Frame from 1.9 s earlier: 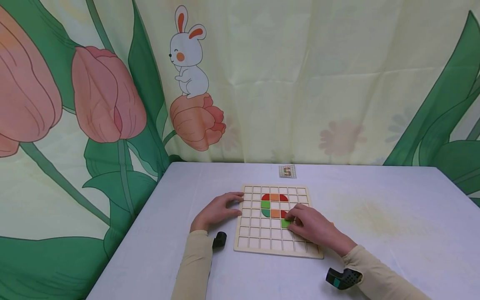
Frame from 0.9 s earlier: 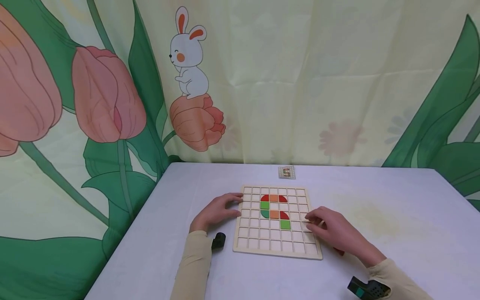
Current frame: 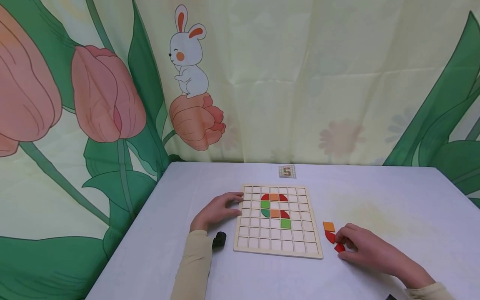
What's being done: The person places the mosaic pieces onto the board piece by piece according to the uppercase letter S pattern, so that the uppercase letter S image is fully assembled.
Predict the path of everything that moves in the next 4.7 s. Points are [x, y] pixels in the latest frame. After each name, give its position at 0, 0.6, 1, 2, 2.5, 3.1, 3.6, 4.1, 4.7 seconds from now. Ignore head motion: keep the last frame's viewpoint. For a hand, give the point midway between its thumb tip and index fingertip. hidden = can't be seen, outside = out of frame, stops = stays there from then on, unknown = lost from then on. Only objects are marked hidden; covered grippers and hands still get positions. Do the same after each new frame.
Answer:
red quarter-circle tile: [340, 247] [343, 236] [342, 234] [342, 228] [310, 219] [290, 225] [289, 232] [284, 236] [286, 235]
right hand: [341, 253] [343, 240] [343, 238] [344, 232] [311, 221] [291, 230] [291, 237] [292, 239] [287, 240]

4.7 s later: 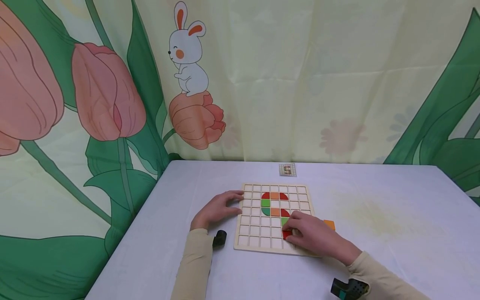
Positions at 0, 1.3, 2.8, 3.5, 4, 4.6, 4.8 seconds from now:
orange square tile: [330, 224] hidden [330, 222] [326, 215] [291, 229] [278, 232] [276, 232]
right hand: [288, 238] [298, 228] [329, 224] [324, 220] [291, 231] [279, 235] [277, 235]

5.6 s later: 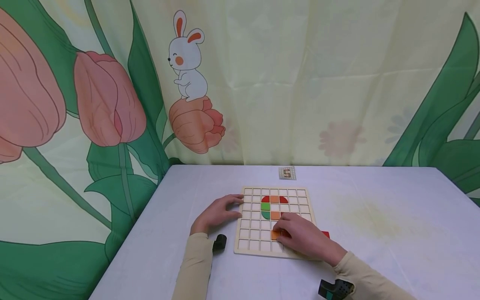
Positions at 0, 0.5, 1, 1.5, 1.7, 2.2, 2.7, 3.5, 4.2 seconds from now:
red quarter-circle tile: [326, 234] [326, 234] [326, 234] [326, 234] [326, 234] [322, 232] [319, 226] [267, 234] [265, 232]
right hand: [278, 238] [295, 229] [345, 239] [333, 242] [327, 240] [324, 237] [319, 232] [268, 237] [266, 236]

